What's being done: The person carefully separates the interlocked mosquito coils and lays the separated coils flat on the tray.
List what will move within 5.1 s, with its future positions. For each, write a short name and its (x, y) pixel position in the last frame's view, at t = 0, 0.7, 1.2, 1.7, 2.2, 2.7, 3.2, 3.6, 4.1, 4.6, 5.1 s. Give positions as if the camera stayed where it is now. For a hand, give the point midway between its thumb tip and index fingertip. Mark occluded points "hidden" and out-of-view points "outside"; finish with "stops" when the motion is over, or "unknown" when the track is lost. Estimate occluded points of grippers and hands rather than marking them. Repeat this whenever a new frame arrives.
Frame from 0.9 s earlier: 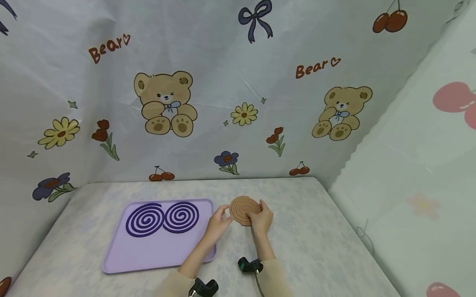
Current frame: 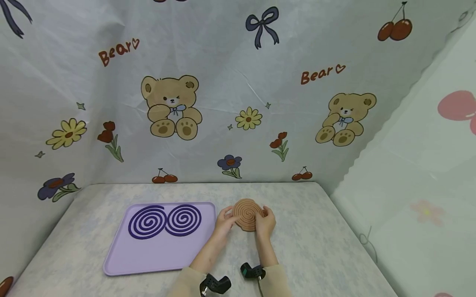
tan spiral mosquito coil: (247, 214) (246, 213) (236, 208) (225, 207) (209, 209) stops
tan spiral mosquito coil: (248, 214) (247, 213) (237, 208) (226, 207) (209, 209) stops
left hand: (239, 213) (236, 212) (223, 208) (210, 206) (191, 207) (184, 207) stops
right hand: (263, 210) (264, 208) (255, 204) (245, 201) (231, 205) (228, 207) (232, 203) stops

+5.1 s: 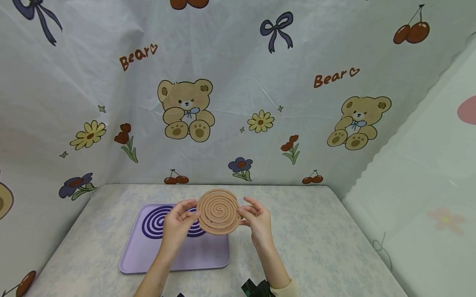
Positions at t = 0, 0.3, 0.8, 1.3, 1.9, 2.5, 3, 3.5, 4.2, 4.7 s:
tan spiral mosquito coil: (219, 212) (219, 212) (219, 212) (218, 213) (218, 211) (216, 212) (211, 211) (192, 209) (172, 215) (161, 227)
left hand: (201, 208) (200, 208) (201, 209) (198, 208) (198, 209) (196, 209) (191, 207) (172, 203) (153, 207) (143, 220)

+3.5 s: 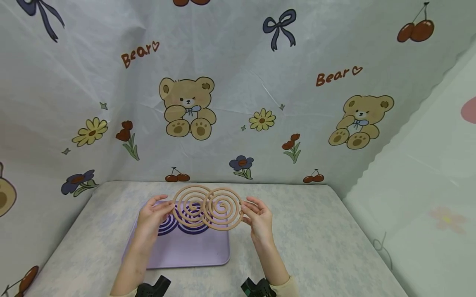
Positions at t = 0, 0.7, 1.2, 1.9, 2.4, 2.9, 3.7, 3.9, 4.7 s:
tan spiral mosquito coil: (193, 207) (173, 213) (162, 225) (160, 235) (157, 239) (156, 243) stops
tan spiral mosquito coil: (222, 209) (219, 211) (218, 213) (213, 216) (208, 222) (200, 229) (197, 239) (197, 239) (195, 243)
left hand: (173, 201) (155, 204) (144, 217) (145, 226) (141, 227) (141, 231) (139, 228) (140, 226) (141, 224)
right hand: (247, 203) (242, 205) (240, 206) (235, 210) (229, 214) (221, 222) (217, 229) (216, 230) (223, 226)

